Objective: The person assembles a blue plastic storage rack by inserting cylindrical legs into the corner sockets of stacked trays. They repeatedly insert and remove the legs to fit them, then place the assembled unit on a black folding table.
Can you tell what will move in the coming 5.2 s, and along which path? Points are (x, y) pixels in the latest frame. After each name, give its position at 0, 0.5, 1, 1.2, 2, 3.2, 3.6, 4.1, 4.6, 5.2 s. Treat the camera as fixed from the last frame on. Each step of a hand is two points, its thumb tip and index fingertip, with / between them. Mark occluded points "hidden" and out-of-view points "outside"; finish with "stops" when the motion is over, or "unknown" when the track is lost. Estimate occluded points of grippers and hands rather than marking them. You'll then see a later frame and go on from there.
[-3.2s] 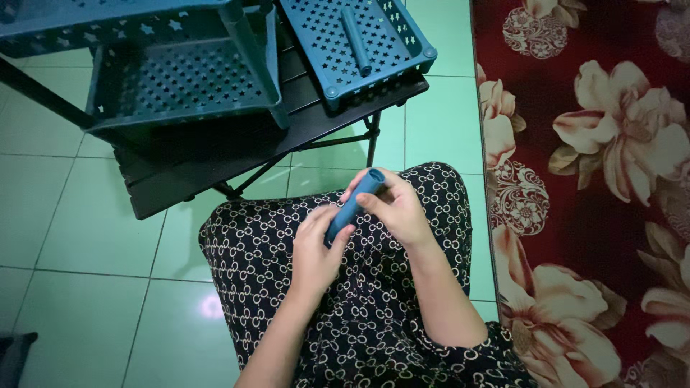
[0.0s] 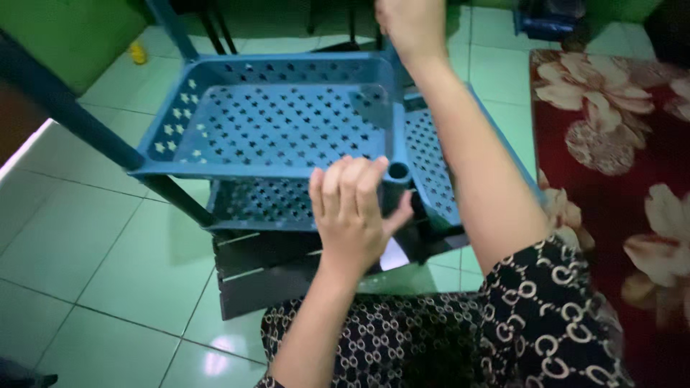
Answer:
blue plastic tube leg: (392, 54) (395, 34) (391, 37) stops
blue plastic tube leg: (458, 176) (458, 176) (458, 176) (458, 176) (517, 229) (569, 368) (583, 378) (553, 358) (551, 357) (601, 369)
left hand: (405, 189)/(379, 160) (408, 187)/(382, 161) (407, 195)/(379, 165) (406, 193)/(376, 161) (429, 252)/(382, 207) (525, 387)/(524, 367) (500, 364)/(505, 357) (498, 360)/(502, 358) (496, 358)/(499, 367) (475, 351)/(481, 354)
right hand: outside/(392, 2) outside/(402, 11) (381, 1)/(382, 17) (427, 76)/(438, 58) (512, 255)/(513, 231) (621, 342)/(618, 368) (630, 362)/(630, 386) (586, 367)/(584, 351) (592, 366)/(589, 353) (602, 346)/(597, 340)

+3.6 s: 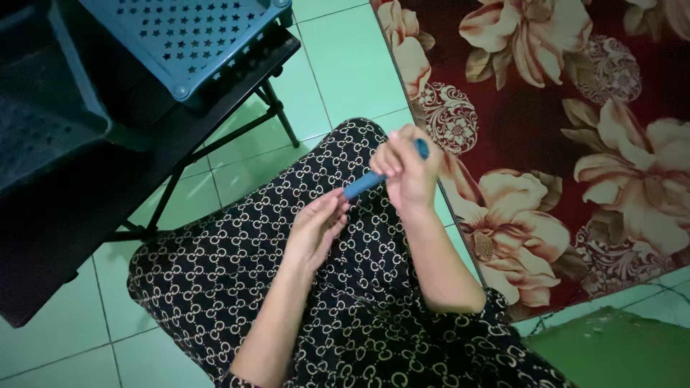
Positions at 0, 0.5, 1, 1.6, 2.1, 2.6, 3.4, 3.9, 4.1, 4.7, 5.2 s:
blue plastic tiered rack: (43, 102) (43, 102) (43, 102) (43, 102) (43, 102) outside outside outside outside outside outside
blue plastic tube leg: (385, 170) (370, 167) (367, 168) (386, 154) outside outside outside outside outside outside outside
left hand: (336, 199)/(343, 191) (344, 197)/(350, 193) (336, 196)/(344, 202) (320, 201)/(325, 200) (166, 128)/(18, 77) (40, 71)/outside (18, 53)/outside (20, 49)/outside (17, 49)/outside (18, 52)/outside (12, 45)/outside
right hand: (396, 134)/(405, 154) (364, 159)/(362, 146) (364, 155)/(363, 146) (376, 134)/(374, 132) outside unknown

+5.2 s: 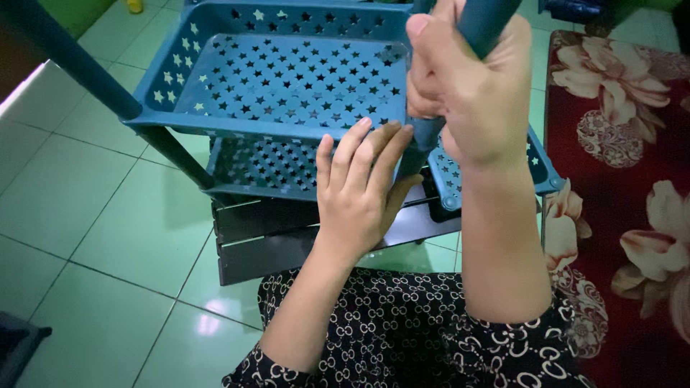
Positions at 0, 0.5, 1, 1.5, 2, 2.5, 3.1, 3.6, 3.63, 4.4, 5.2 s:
blue plastic tiered rack: (291, 110) (291, 123) (293, 136) (298, 119) (309, 121) (311, 116) (295, 179) (302, 173) (302, 173) (299, 134) (312, 110)
blue plastic tube leg: (422, 5) (422, 5) (419, 11) (418, 15) hidden hidden outside stops
blue plastic tube leg: (458, 65) (445, 68) (433, 87) (436, 66) (477, 52) (472, 54) (499, 61) stops
left hand: (415, 175)/(403, 131) (412, 182)/(399, 134) (216, 196)/(149, 184) (227, 202)/(197, 177) (251, 237)/(229, 223) (261, 235)/(233, 215) (429, 174)/(431, 120) (420, 169)/(440, 119) (420, 170)/(438, 119) (432, 166)/(427, 102) (403, 171)/(415, 110)
right hand: (419, 20)/(444, 66) (411, 34)/(428, 75) (419, 181)/(443, 145) (397, 187)/(410, 161) (428, 150)/(438, 125) (430, 144)/(437, 118) (450, 178)/(454, 163) (447, 176)/(449, 165) (449, 174)/(451, 159) (415, 119)/(415, 133) (418, 98)/(416, 110)

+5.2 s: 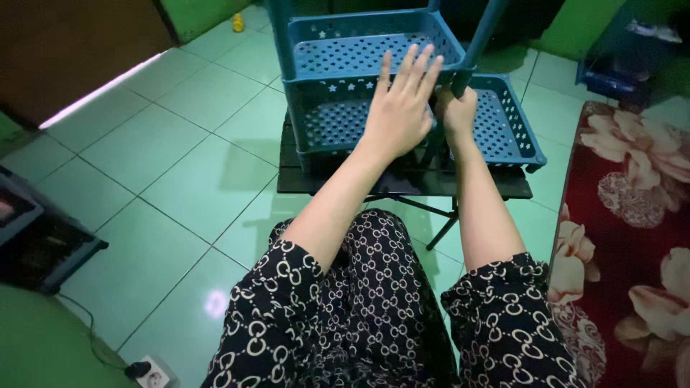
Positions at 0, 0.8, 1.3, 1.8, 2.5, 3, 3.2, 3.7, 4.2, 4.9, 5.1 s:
blue plastic tiered rack: (367, 81) (364, 87) (365, 79) (361, 81) (368, 80) (371, 76) (380, 75) (376, 78) (380, 81) (367, 78) (351, 82)
blue plastic tube leg: (433, 5) (433, 5) (433, 5) (433, 5) (433, 5) (433, 5) (433, 5) (433, 5) (433, 5) (417, 7) (408, 9)
blue plastic tube leg: (484, 30) (484, 30) (484, 30) (484, 30) (484, 30) (484, 30) (484, 30) (484, 30) (484, 30) (476, 27) (454, 24)
left hand: (423, 109)/(436, 56) (452, 119)/(464, 64) (444, 113)/(450, 61) (436, 98)/(449, 63) (435, 104)/(458, 60) (307, 106)/(277, 95) (306, 93)/(302, 92) (314, 87)/(314, 100) (315, 91)/(313, 104) (302, 113)/(306, 100) (316, 128)/(318, 117)
right hand: (443, 85)/(441, 93) (441, 88)/(442, 94) (434, 88)/(437, 95) (437, 88)/(432, 97) (439, 90)/(435, 91) (388, 91)/(396, 77) (310, 74)/(312, 62) (310, 78)/(309, 71) (312, 78)/(308, 71) (326, 86)/(308, 72) (341, 93)/(318, 80)

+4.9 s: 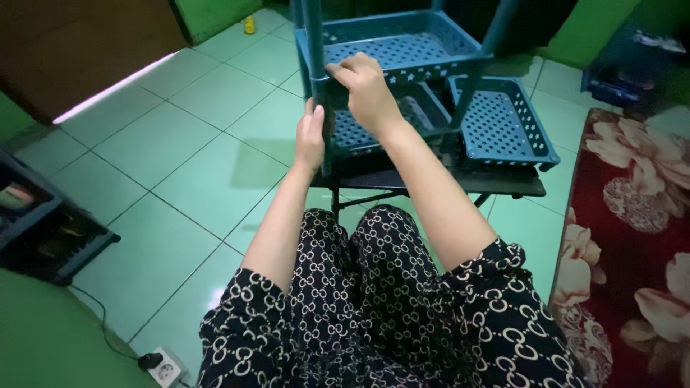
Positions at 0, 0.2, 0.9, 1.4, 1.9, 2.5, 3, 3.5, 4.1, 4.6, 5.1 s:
blue plastic tiered rack: (388, 73) (373, 77) (392, 104) (399, 110) (390, 103) (397, 103) (405, 102) (396, 95) (411, 78) (427, 73) (420, 44)
blue plastic tube leg: (438, 5) (430, 7) (402, 14) (382, 19) hidden hidden hidden hidden outside outside outside
blue plastic tube leg: (499, 25) (481, 22) (483, 26) (484, 28) hidden hidden hidden hidden outside outside outside
left hand: (320, 108)/(324, 96) (334, 122)/(336, 112) (426, 165)/(416, 145) (338, 157)/(323, 132) (348, 159)/(332, 138) (359, 128)/(331, 95) (373, 47)/(362, 71) (381, 67)/(379, 74) outside (342, 54)/(336, 46) (346, 26)/(339, 30)
right hand: (346, 81)/(329, 66) (362, 88)/(340, 74) (426, 147)/(440, 129) (445, 147)/(454, 130) (454, 126)/(460, 109) (445, 126)/(453, 118) (449, 118)/(447, 129) (449, 108)/(448, 120) (496, 152)/(499, 141) (506, 141)/(523, 124) (541, 113)/(506, 144)

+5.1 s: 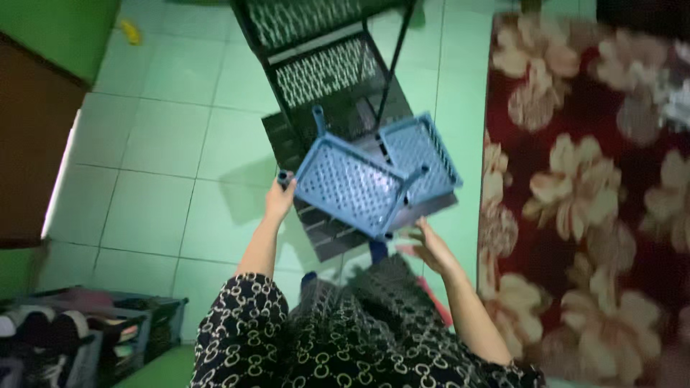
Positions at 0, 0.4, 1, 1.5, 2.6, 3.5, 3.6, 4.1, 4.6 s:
blue plastic tiered rack: (347, 185) (355, 187) (347, 190) (343, 192) (341, 195) (370, 192) stops
blue plastic tube leg: (285, 180) (295, 200) (301, 227) (292, 233) (294, 239) (337, 240) (336, 240) stops
blue plastic tube leg: (319, 121) (309, 132) (290, 159) (279, 161) (278, 168) (314, 169) stops
left hand: (295, 180)/(289, 174) (305, 203)/(300, 200) (316, 227)/(304, 220) (304, 231)/(303, 228) (304, 241)/(302, 233) (313, 176)/(319, 167) (309, 177)/(316, 169) (306, 175)/(313, 171) (311, 175)/(316, 166)
right hand: (422, 221)/(412, 224) (416, 212)/(408, 212) (409, 206)/(414, 203) (404, 197)/(407, 208) (403, 199)/(408, 207) (334, 248)/(343, 227) (334, 247)/(339, 228) (332, 245)/(334, 227) (330, 242)/(333, 224)

